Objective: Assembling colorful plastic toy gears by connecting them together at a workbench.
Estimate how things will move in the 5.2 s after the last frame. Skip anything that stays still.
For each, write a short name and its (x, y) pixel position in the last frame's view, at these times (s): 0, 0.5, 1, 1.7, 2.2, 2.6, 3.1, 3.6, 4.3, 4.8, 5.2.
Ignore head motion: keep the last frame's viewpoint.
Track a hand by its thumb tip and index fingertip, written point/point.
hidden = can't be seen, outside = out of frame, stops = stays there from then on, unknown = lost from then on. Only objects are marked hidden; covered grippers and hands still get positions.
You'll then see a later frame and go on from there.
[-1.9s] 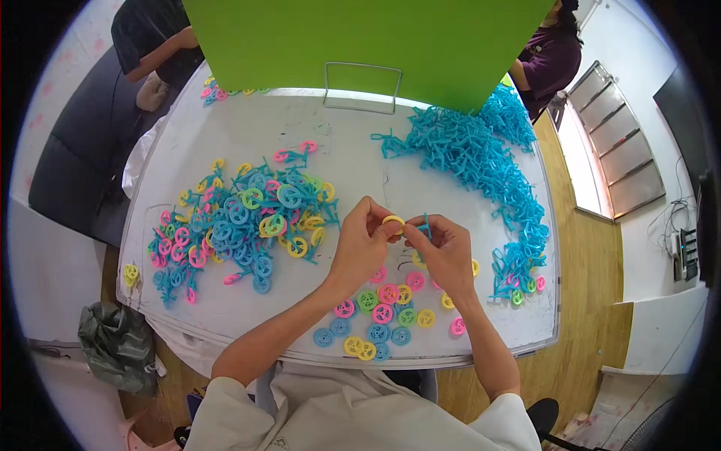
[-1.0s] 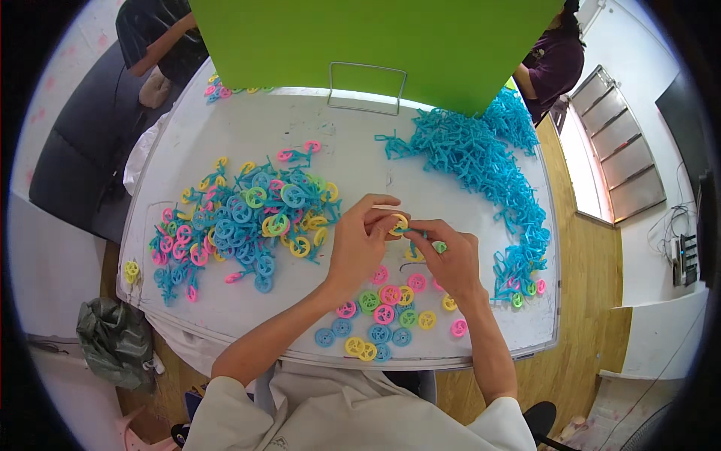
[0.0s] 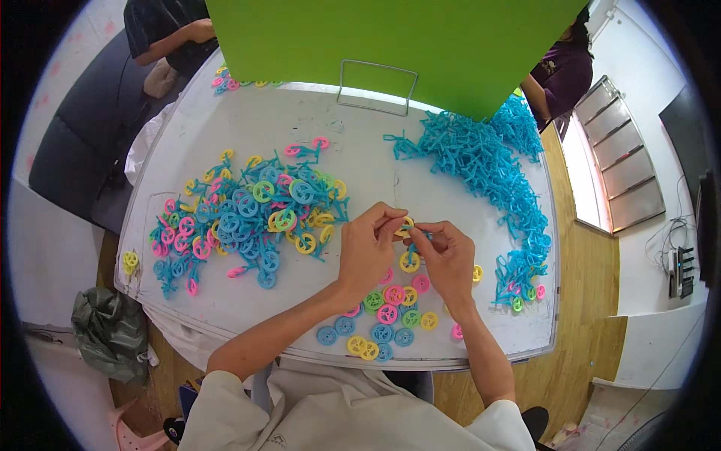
yellow plastic wheel: (403, 227) (392, 208) (302, 165) (297, 175) (297, 175) hidden hidden hidden hidden hidden hidden
yellow plastic wheel: (409, 262) (386, 247) hidden hidden hidden hidden hidden hidden hidden hidden hidden
teal plastic toy frame: (415, 239) (397, 229) (313, 182) (314, 176) (314, 176) hidden hidden hidden hidden hidden hidden
teal plastic toy frame: hidden hidden hidden (431, 245) (465, 213) (500, 205) (475, 209) (430, 233) (420, 229) (426, 231) (425, 233)
yellow plastic wheel: (477, 274) (477, 274) (477, 274) (477, 274) (477, 274) (477, 274) (431, 218) (407, 224) (410, 215) (414, 215) (417, 218)
left hand: (398, 220)/(406, 218) (389, 200)/(396, 196) (293, 151)/(305, 144) (414, 240)/(435, 216) (432, 218)/(436, 208) (451, 261)/(457, 246) (427, 226)/(432, 215) (412, 226)/(407, 223) (408, 215)/(414, 206) stops
right hand: (413, 233)/(414, 229) (412, 248)/(412, 223) (503, 225)/(515, 212) (438, 239)/(428, 221) (458, 216)/(465, 209) (493, 202)/(487, 193) (469, 213)/(470, 197) (419, 240)/(419, 224) (420, 231)/(422, 216) (427, 227)/(428, 220) (426, 227)/(425, 221)

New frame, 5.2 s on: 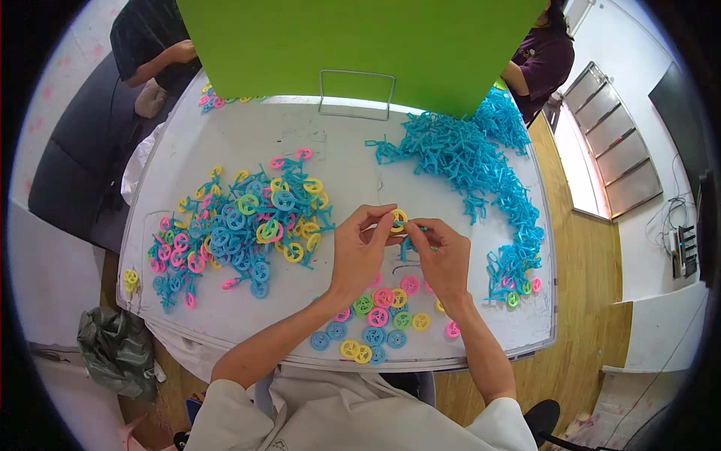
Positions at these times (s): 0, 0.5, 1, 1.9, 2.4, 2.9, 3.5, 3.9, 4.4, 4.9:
teal plastic toy frame: (409, 235) (402, 236) (427, 221) (422, 238) (418, 230) (419, 229) (418, 230) hidden hidden hidden
yellow plastic wheel: (398, 221) (393, 225) (417, 234) hidden hidden (417, 252) hidden hidden hidden hidden
yellow plastic wheel: (442, 304) (442, 304) (442, 304) (395, 226) (395, 226) (399, 227) (396, 228) hidden hidden hidden
left hand: (391, 216)/(396, 208) (389, 217)/(392, 211) (399, 225)/(400, 220) (396, 221)/(394, 222) (388, 221)/(388, 222) (379, 229)/(394, 220) (387, 220)/(391, 217) (297, 172)/(306, 165) (393, 229)/(397, 195) (402, 243)/(411, 226)
right hand: (410, 229)/(410, 223) (408, 232)/(408, 224) (429, 230)/(426, 217) (418, 239)/(418, 231) (412, 236)/(413, 234) (414, 228)/(405, 234) (408, 233)/(413, 231) (472, 207)/(481, 192) (457, 210)/(447, 204) (428, 222)/(425, 210)

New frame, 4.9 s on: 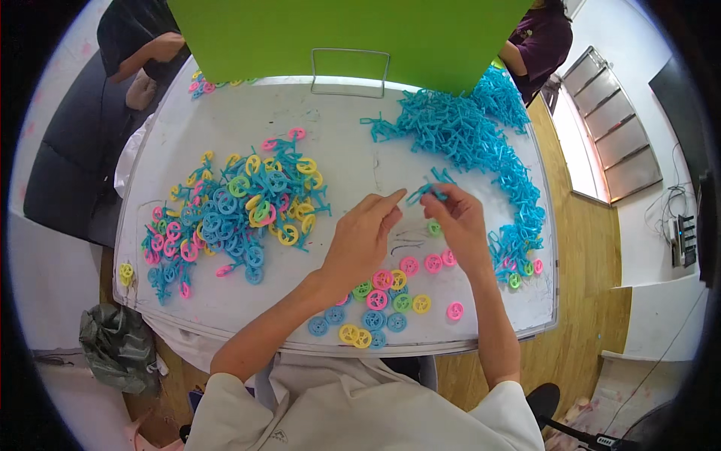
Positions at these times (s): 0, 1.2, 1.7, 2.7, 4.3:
pink plastic wheel: (409, 266) (387, 209) (382, 212) (391, 202) hidden
pink plastic wheel: (369, 261) (369, 261) (369, 261) (369, 261) (374, 208)
teal plastic toy frame: (426, 194) (419, 206) (408, 219) (405, 214) (403, 216)
left hand: (399, 223)/(409, 206) (387, 203)/(387, 204) (385, 206)/(383, 206) (385, 201)/(389, 190) (380, 204)/(377, 202)
right hand: (426, 202)/(422, 189) (403, 211)/(405, 202) (399, 219)/(405, 198) (407, 205)/(404, 203) (421, 221)/(409, 209)

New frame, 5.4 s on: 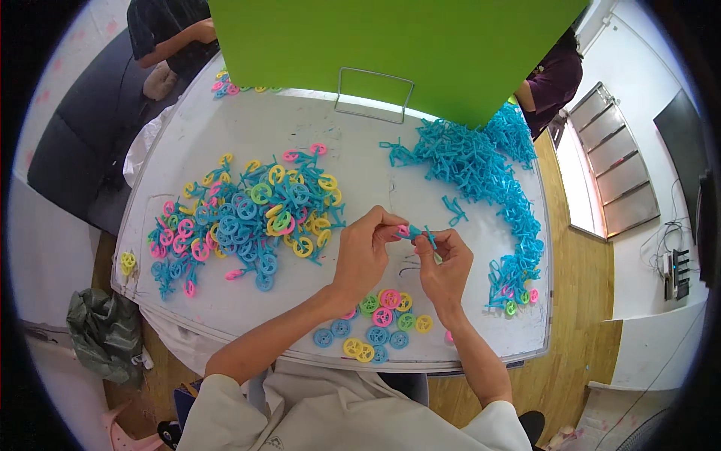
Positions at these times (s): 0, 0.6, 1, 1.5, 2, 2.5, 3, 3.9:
teal plastic toy frame: (420, 235) (354, 186) (334, 167) hidden hidden hidden hidden hidden
teal plastic toy frame: (454, 210) (454, 210) (459, 213) (484, 210) (463, 218) (430, 237) (433, 229) (429, 228)
pink plastic wheel: hidden (451, 281) (451, 281) (451, 281) (428, 241) (403, 227) (413, 229) (410, 225)
left hand: (391, 224)/(398, 223) (345, 182)/(352, 172) (319, 167)/(324, 154) (431, 259)/(438, 246) (431, 249)/(432, 242) (409, 226)/(406, 225) (402, 228)/(422, 215) (396, 229)/(415, 218)
right hand: (419, 237)/(423, 238) (457, 216)/(463, 202) (452, 219)/(462, 210) (473, 208)/(471, 202) (457, 221)/(459, 215) (427, 241)/(426, 235) (426, 233)/(425, 232) (426, 228)/(418, 231)

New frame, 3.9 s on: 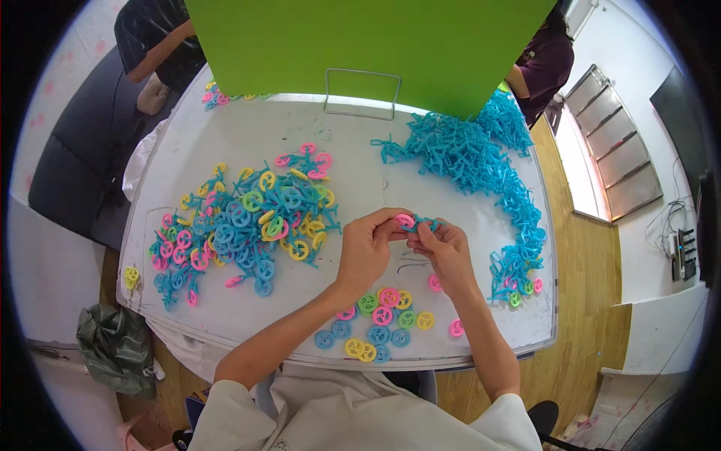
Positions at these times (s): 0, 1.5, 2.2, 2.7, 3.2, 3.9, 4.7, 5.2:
teal plastic toy frame: (422, 223) (427, 214) (493, 209) (435, 223) (422, 226) (419, 230) (416, 232) hidden
pink plastic wheel: (404, 221) (404, 221) (474, 237) (447, 247) (419, 257) (416, 251) (413, 250) hidden
pink plastic wheel: (435, 283) (435, 283) (442, 279) (408, 223) (399, 223) (403, 224) (402, 225) hidden
left hand: (390, 226)/(409, 215) (399, 226)/(406, 216) (440, 280)/(443, 269) (408, 219)/(408, 217) (393, 224)/(394, 222) (398, 218)/(407, 209) (398, 217)/(404, 213) (281, 145)/(290, 139)
right hand: (421, 223)/(413, 227) (426, 221)/(428, 211) (478, 195)/(470, 192) (420, 226)/(418, 218) (406, 231)/(407, 219) (416, 229)/(419, 223) (415, 233)/(417, 224) (472, 192)/(479, 177)

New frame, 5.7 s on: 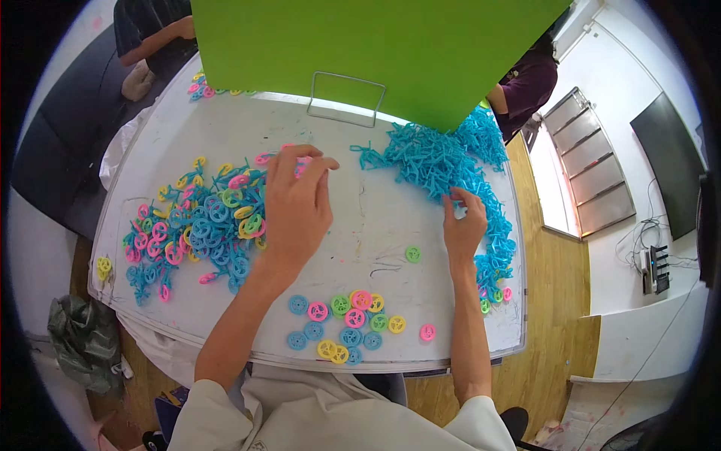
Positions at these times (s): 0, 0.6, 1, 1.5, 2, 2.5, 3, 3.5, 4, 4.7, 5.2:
green plastic wheel: (412, 255) (412, 255) (412, 255) (403, 246) (393, 237) (382, 226) (375, 226) (379, 225) (379, 226) (395, 230) hidden
teal plastic toy frame: hidden hidden (414, 202) (390, 230) (445, 212) (406, 225) (399, 236) (393, 234) (388, 238) (398, 222) (384, 238)
teal plastic toy frame: hidden hidden (427, 204) (445, 224) stops
green plastic wheel: (340, 304) (340, 304) (340, 304) (340, 304) (340, 304) (340, 304) (340, 304) (340, 304) (340, 304) (340, 304) (354, 245)
left hand: (320, 173)/(331, 166) (357, 207)/(369, 198) (386, 225)/(388, 192) (378, 230)/(396, 198) (413, 251)/(413, 241) (381, 220)/(378, 222) (376, 226)/(372, 224) (374, 222)/(380, 214) (371, 223)/(377, 217) (358, 256)/(356, 241) (353, 241)/(349, 231)
right hand: (446, 199)/(453, 190) (469, 194)/(473, 187) (446, 203)/(432, 201) (398, 237)/(395, 212) (442, 209)/(442, 205) (396, 230)/(402, 215) (388, 234)/(388, 228) (391, 233)/(393, 223) (390, 232)/(392, 227) (398, 235)/(398, 218) (384, 243)/(391, 233)

